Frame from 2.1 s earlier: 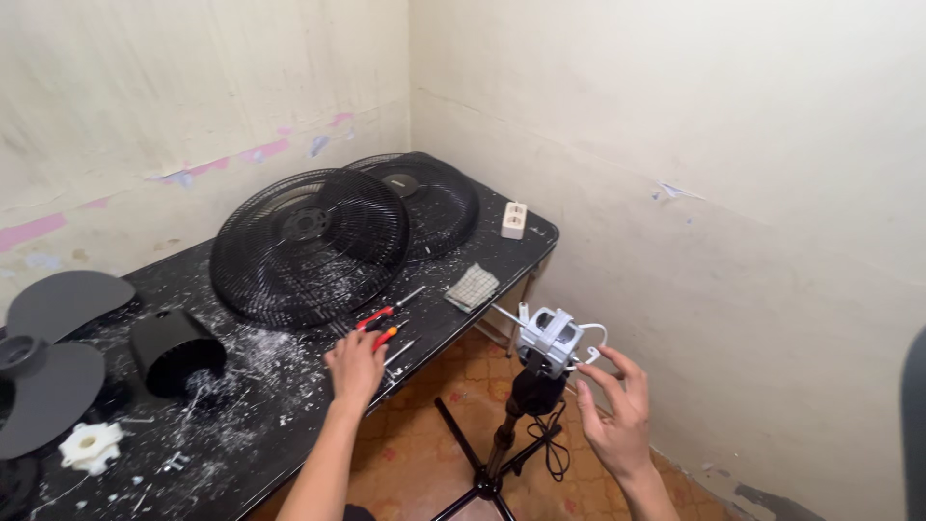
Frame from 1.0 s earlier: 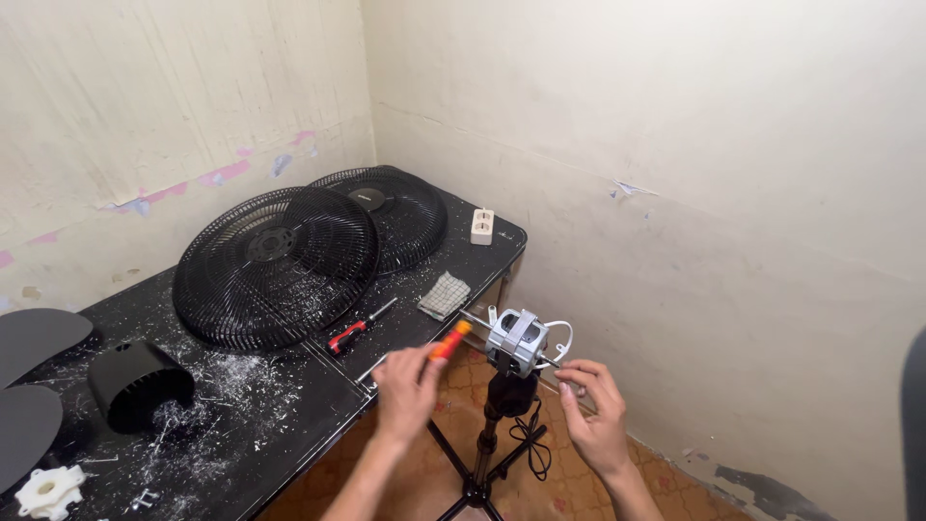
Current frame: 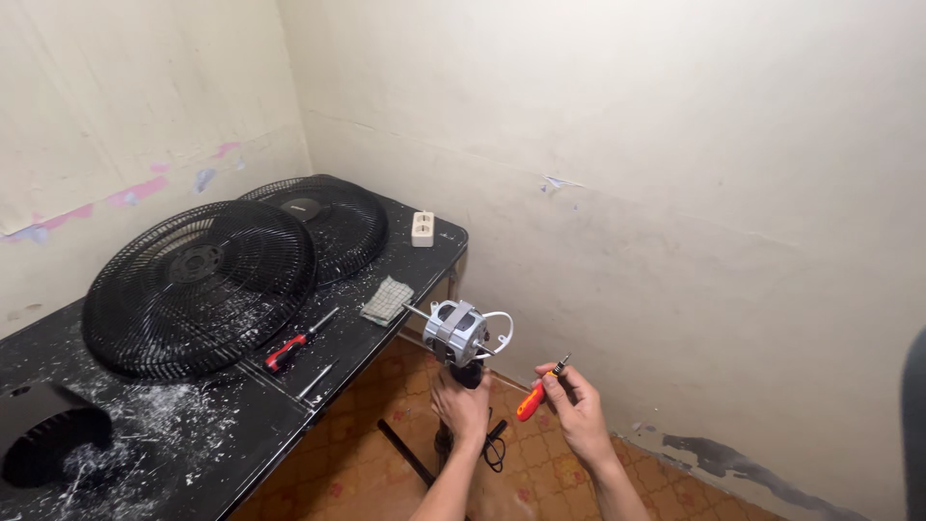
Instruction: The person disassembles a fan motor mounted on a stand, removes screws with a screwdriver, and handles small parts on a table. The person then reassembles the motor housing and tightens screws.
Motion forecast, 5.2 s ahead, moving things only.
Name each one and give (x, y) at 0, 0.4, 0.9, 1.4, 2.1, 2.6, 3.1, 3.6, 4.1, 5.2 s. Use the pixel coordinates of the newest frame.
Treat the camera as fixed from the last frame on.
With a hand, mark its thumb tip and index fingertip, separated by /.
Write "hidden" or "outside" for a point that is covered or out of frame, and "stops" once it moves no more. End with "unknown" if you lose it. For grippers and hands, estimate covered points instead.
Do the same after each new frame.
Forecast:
red and orange screwdriver: (537, 395) (549, 393) (544, 396) (515, 386) (508, 373) (496, 370) (478, 364) (440, 375) (412, 366) (405, 364)
fan motor on black stand: (456, 340) (467, 336) (480, 322) (468, 335) (460, 331) (470, 338) (456, 341) (456, 341) (449, 346) (449, 333)
left hand: (488, 372)/(450, 367) (495, 381)/(474, 361) (475, 391)/(486, 360) (444, 394)/(467, 363) (465, 379)/(453, 351) (463, 393)/(457, 349) (400, 377)/(402, 355) (429, 388)/(425, 370) (393, 374)/(397, 358) (391, 371)/(390, 358)
right hand: (549, 379)/(539, 372) (560, 376)/(550, 371) (557, 380)/(547, 377) (525, 371)/(523, 373) (520, 359)/(517, 360) (509, 362)/(507, 357) (493, 359)/(485, 349) (483, 366)/(485, 348) (457, 362)/(454, 323) (447, 348)/(447, 326)

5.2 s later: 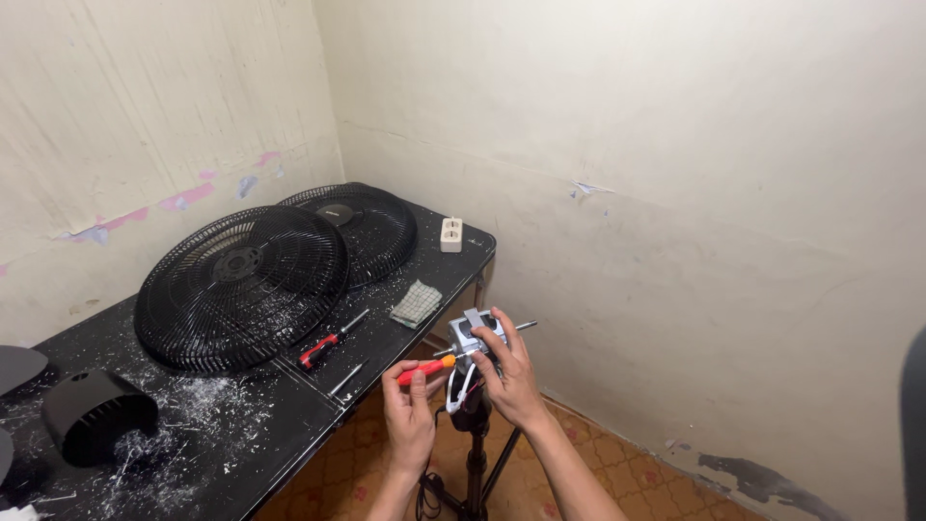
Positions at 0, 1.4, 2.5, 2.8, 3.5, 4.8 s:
red and orange screwdriver: (433, 368) (446, 369) (446, 375) (452, 367) stops
left hand: (419, 374)/(418, 361) (440, 383)/(428, 363) (445, 382)/(432, 372) (446, 374)/(440, 367) (446, 377)/(440, 366) (449, 373)/(446, 359)
right hand: (474, 353)/(475, 331) (483, 362)/(501, 346) (487, 365)/(502, 348) (489, 364)/(505, 347) stops

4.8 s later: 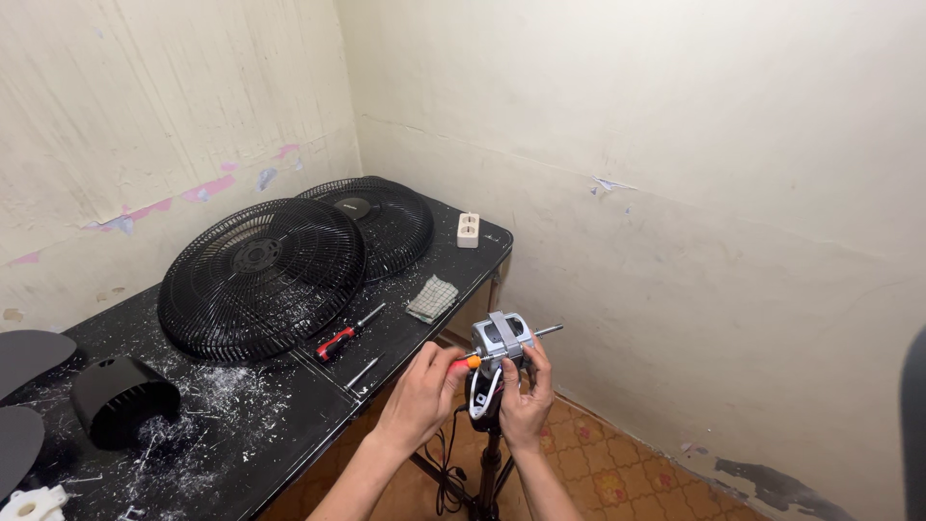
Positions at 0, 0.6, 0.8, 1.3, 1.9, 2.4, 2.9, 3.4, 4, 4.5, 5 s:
left hand: (462, 371)/(459, 356) (461, 365)/(453, 355) (462, 377)/(456, 357) (472, 375)/(462, 353) (477, 374)/(473, 358) (478, 378)/(474, 365) (477, 377)/(468, 361) (473, 378)/(488, 352) (466, 365)/(464, 346) (462, 361)/(460, 344) (468, 364)/(464, 353)

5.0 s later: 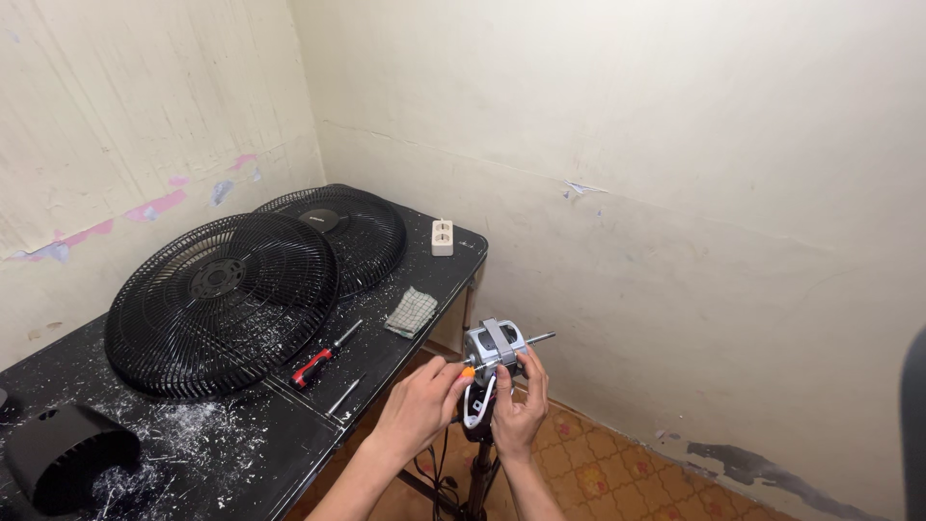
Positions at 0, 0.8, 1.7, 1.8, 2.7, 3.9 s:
red and orange screwdriver: (466, 373) (437, 381) (318, 381) (320, 381) (313, 393) (313, 393)
left hand: (468, 380)/(463, 369) (446, 383)/(437, 366) (323, 385)/(314, 380) (324, 385)/(314, 381) (472, 385)/(472, 363) (494, 372)/(492, 354)

